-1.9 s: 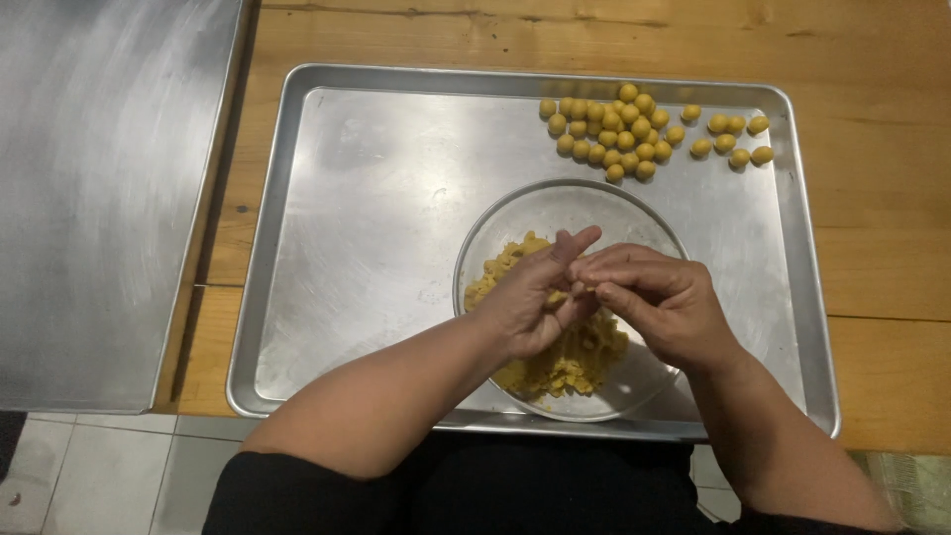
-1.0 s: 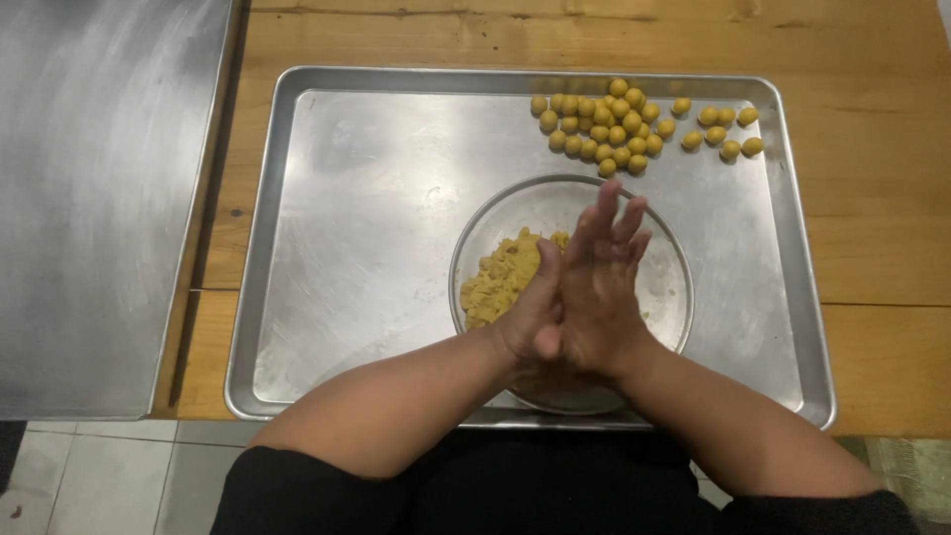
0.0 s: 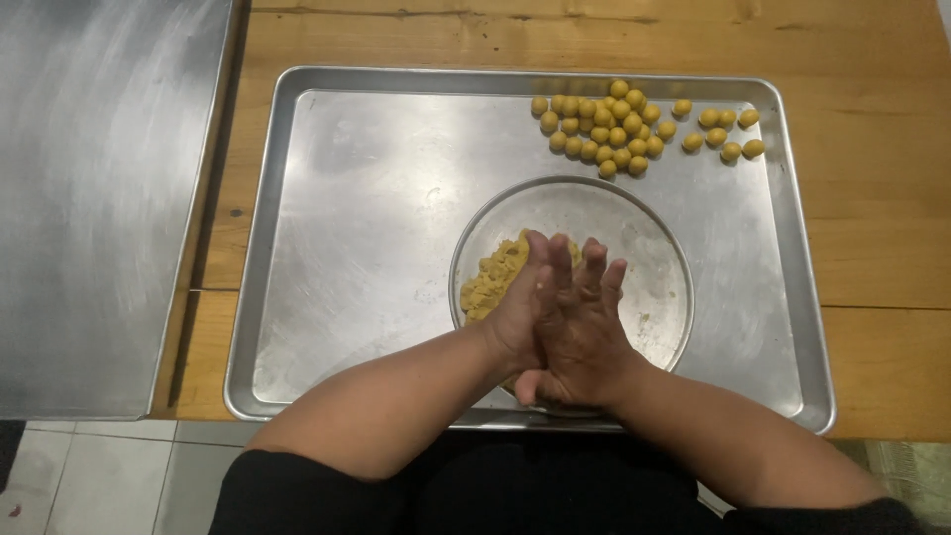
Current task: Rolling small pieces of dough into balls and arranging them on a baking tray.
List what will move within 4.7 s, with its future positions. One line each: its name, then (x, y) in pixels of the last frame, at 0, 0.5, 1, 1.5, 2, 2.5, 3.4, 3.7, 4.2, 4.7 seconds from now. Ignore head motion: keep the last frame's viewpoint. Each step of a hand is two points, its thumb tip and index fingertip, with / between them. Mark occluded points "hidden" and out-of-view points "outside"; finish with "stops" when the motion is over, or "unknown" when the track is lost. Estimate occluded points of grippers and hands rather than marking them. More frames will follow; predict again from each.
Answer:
left hand: (527, 231)/(621, 249) (512, 221)/(603, 231) (507, 221)/(625, 246) (503, 224)/(607, 236) (491, 216)/(607, 214) (566, 219)/(629, 273) (595, 80)/(581, 111) (576, 98)/(556, 134) (559, 222)/(562, 222) (542, 219)/(548, 212)
right hand: (515, 410)/(536, 273) (529, 395)/(558, 254) (527, 404)/(560, 264) (602, 333)/(621, 196) (544, 308)/(595, 206) (547, 347)/(582, 226) (592, 273)/(580, 260) (588, 285)/(584, 257) (579, 308)/(567, 255) (582, 300)/(592, 297)

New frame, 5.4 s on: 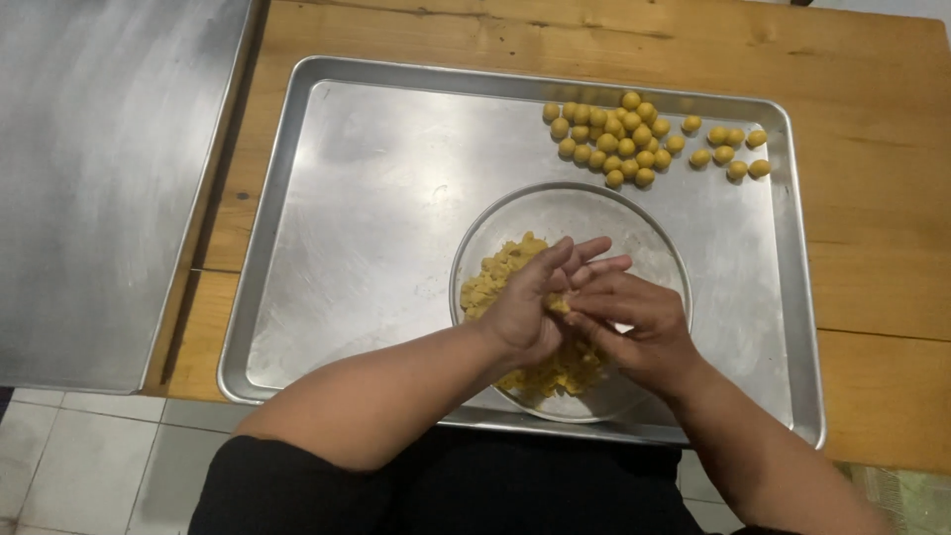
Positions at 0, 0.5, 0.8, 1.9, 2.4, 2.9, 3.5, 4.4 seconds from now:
small yellow dough ball: (559, 303) (558, 313) (552, 307) (533, 291) (529, 285) (541, 301) (556, 314) hidden
left hand: (560, 241)/(601, 241) (566, 241)/(612, 239) (603, 268)/(609, 240) (490, 205)/(589, 206) (537, 219)/(583, 206) (500, 217)/(593, 219) (506, 225)/(602, 235) (520, 230)/(621, 253)
right hand: (562, 318)/(557, 298) (556, 323)/(568, 291) (565, 313)/(570, 315) (582, 299)/(577, 295) (563, 347)/(554, 333) (565, 325)/(565, 315) (571, 272)/(554, 223) (531, 362)/(585, 219)

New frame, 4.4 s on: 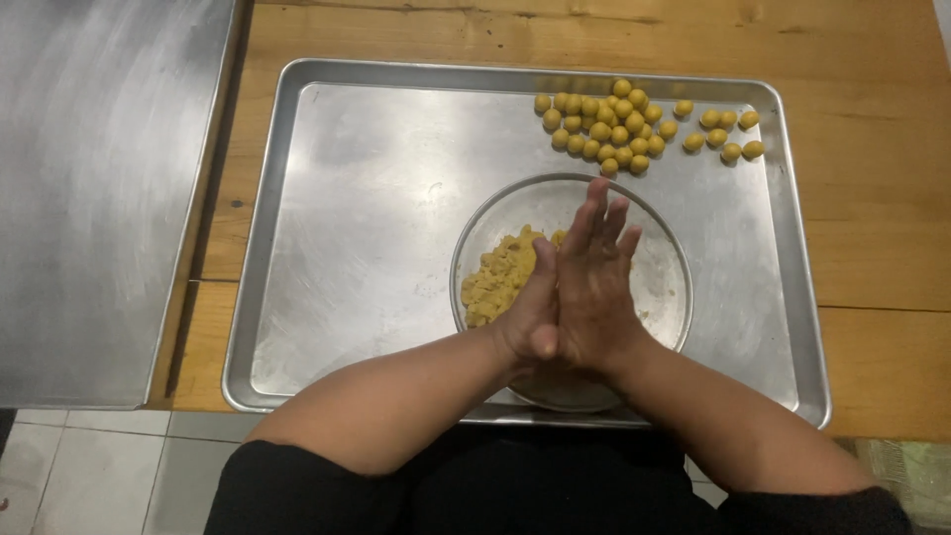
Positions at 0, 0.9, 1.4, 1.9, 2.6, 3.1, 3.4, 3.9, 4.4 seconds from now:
left hand: (518, 223)/(620, 241) (524, 226)/(622, 245) (534, 226)/(639, 262) (496, 217)/(624, 235) (502, 233)/(596, 227) (514, 223)/(610, 227) (502, 210)/(612, 203) (504, 220)/(609, 224) (547, 218)/(625, 261)
right hand: (536, 355)/(583, 208) (518, 365)/(578, 214) (516, 389)/(552, 236) (584, 330)/(584, 195) (576, 310)/(628, 176) (584, 311)/(629, 180) (549, 350)/(591, 222) (558, 335)/(603, 212) (540, 335)/(589, 216)

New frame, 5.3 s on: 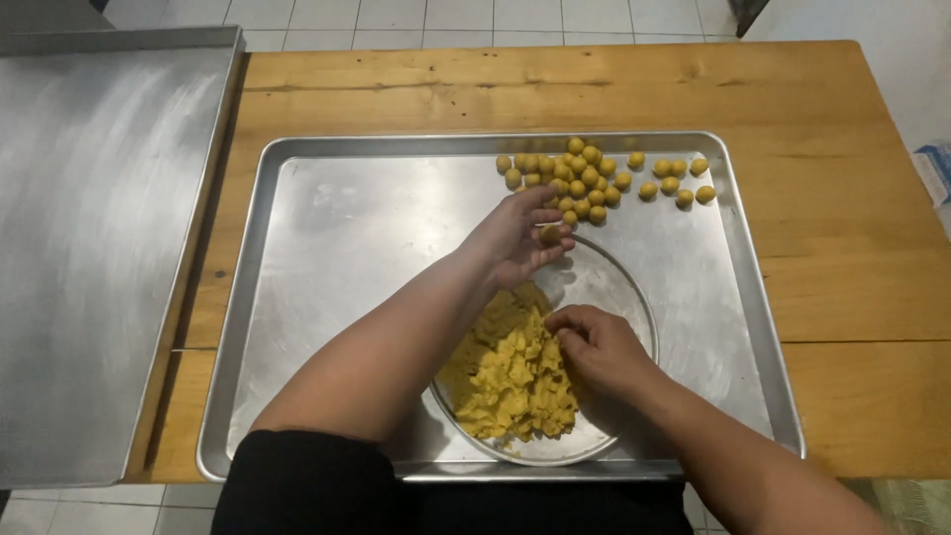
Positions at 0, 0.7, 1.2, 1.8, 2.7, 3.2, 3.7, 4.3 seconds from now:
left hand: (551, 181)/(558, 210) (547, 159)/(538, 188) (534, 273)/(543, 282) (532, 292)/(539, 291) (489, 281)/(552, 287) (474, 273)/(562, 293) (447, 271)/(555, 291) (473, 266)/(566, 282)
right hand: (566, 330)/(546, 326) (562, 354)/(553, 337) (564, 391)/(559, 363) (580, 408)/(569, 372) (542, 366)/(517, 315) (553, 371)/(528, 359) (470, 361)/(505, 263) (480, 412)/(498, 269)

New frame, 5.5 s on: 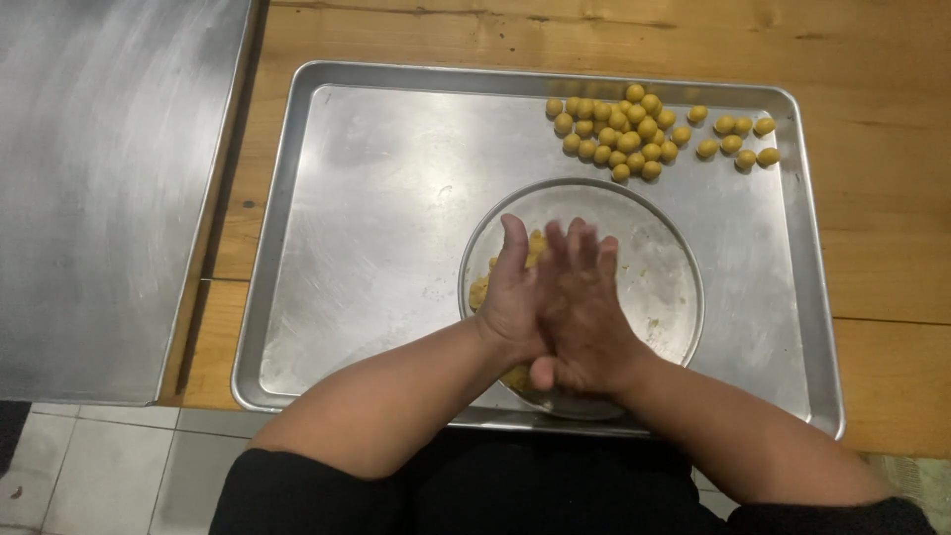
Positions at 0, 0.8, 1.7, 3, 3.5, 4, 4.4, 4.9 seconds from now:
small yellow dough ball: hidden hidden hidden hidden hidden hidden (582, 315) (560, 229)
left hand: (500, 211)/(598, 223) (532, 231)/(614, 236) (543, 217)/(622, 223) (516, 231)/(620, 229) (526, 227)/(636, 238) (529, 223)/(636, 246) (564, 223)/(629, 287) (571, 159)/(588, 206)
right hand: (529, 392)/(533, 255) (528, 420)/(561, 272) (527, 405)/(562, 252) (569, 297)/(626, 179) (561, 311)/(619, 185) (558, 326)/(605, 189) (599, 315)/(627, 198) (622, 290)/(609, 274)

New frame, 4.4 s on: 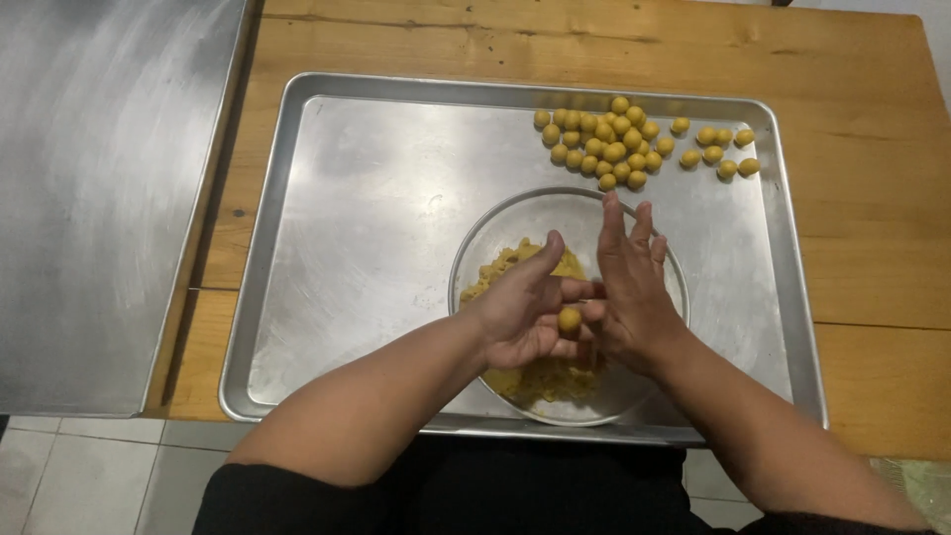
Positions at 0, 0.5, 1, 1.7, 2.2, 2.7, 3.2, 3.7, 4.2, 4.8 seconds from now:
small yellow dough ball: (569, 320) (547, 235) (557, 140) hidden hidden hidden hidden hidden hidden hidden
small yellow dough piece: hidden hidden hidden hidden hidden hidden (597, 289) (544, 319) hidden hidden
left hand: (550, 230)/(615, 292) (557, 167)/(574, 213) (557, 75)/(546, 123) (554, 170)/(561, 193) (535, 222)/(547, 221) (533, 228)/(533, 231) (535, 230)/(530, 232) (548, 248)/(597, 255) (497, 233)/(607, 251) (495, 243)/(591, 250)
right hand: (584, 319)/(611, 205) (609, 296)/(596, 280) (613, 301)/(595, 277) (588, 298)/(584, 262) (583, 287)/(584, 237) (575, 272)/(553, 258) (597, 301)/(594, 291) (540, 327)/(544, 311) (546, 334)/(541, 225) (507, 422)/(516, 292)

